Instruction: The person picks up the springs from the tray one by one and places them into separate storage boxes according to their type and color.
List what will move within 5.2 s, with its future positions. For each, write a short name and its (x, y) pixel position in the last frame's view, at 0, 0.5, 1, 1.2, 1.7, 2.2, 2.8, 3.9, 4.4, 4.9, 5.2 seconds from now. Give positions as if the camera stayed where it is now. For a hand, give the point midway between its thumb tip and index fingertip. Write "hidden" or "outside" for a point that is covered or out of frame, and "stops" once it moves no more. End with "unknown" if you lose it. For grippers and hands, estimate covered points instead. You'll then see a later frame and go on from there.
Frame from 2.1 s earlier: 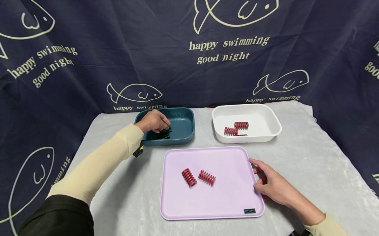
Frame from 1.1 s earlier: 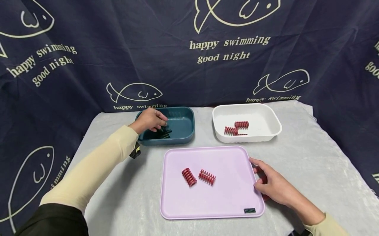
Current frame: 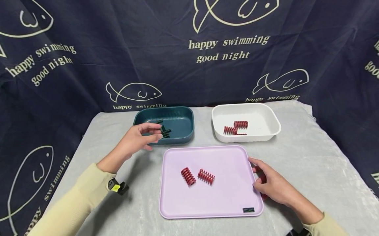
red coil spring: (206, 176) (206, 176) (206, 176) (206, 176) (206, 176) (206, 176) (206, 176) (206, 176) (208, 177) (216, 169) (221, 160)
left hand: (165, 132) (161, 149) (165, 170) (167, 173) stops
right hand: (254, 173) (254, 173) (254, 173) (254, 173) (252, 172) (253, 160) (231, 168) (210, 177) (212, 177) (221, 170) (226, 160)

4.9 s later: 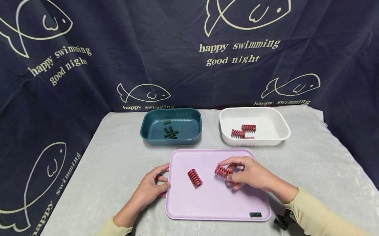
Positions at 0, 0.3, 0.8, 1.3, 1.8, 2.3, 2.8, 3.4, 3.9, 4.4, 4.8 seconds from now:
red coil spring: (223, 172) (228, 162) (234, 141) (239, 130) (245, 120) (246, 121) stops
right hand: (228, 173) (234, 163) (239, 142) (245, 129) (250, 119) (252, 120) (251, 118) (249, 117) (238, 122) (222, 142) (213, 157)

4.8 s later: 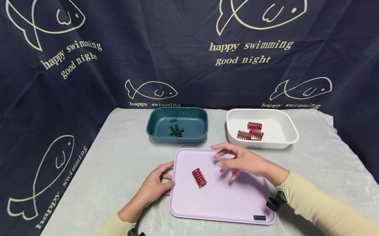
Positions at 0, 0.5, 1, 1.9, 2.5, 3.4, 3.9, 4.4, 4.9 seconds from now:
red coil spring: (199, 177) (199, 177) (199, 176) (203, 178) (217, 170) (236, 141) (242, 128) stops
right hand: (219, 157) (206, 171) (199, 176) (206, 179) (221, 170) (241, 141) (247, 128) (248, 123) (246, 124)

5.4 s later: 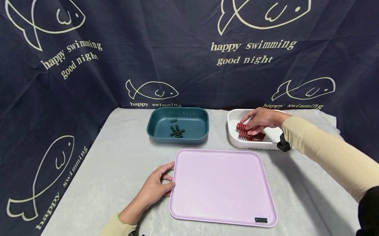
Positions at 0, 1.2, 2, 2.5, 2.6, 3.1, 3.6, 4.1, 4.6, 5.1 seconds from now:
left hand: (179, 174) (179, 174) (179, 175) (180, 175) (180, 175) (180, 175) (180, 175) (184, 169) (234, 199) (265, 217)
right hand: (248, 126) (247, 136) (262, 160) (274, 171) (275, 172) (270, 173) stops

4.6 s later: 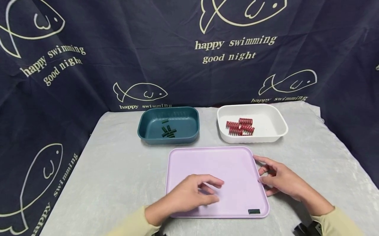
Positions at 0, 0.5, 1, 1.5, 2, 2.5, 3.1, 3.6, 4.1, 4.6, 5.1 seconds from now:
small dark green spring: (254, 211) (254, 211) (257, 213) (257, 213) (255, 214) (245, 201) (214, 165) (188, 136) (181, 123) (174, 121) (172, 124)
left hand: (225, 193) (256, 208) (264, 214) (263, 216) (260, 215) (249, 206) (218, 167) (194, 137) (185, 124) (180, 122) (178, 125)

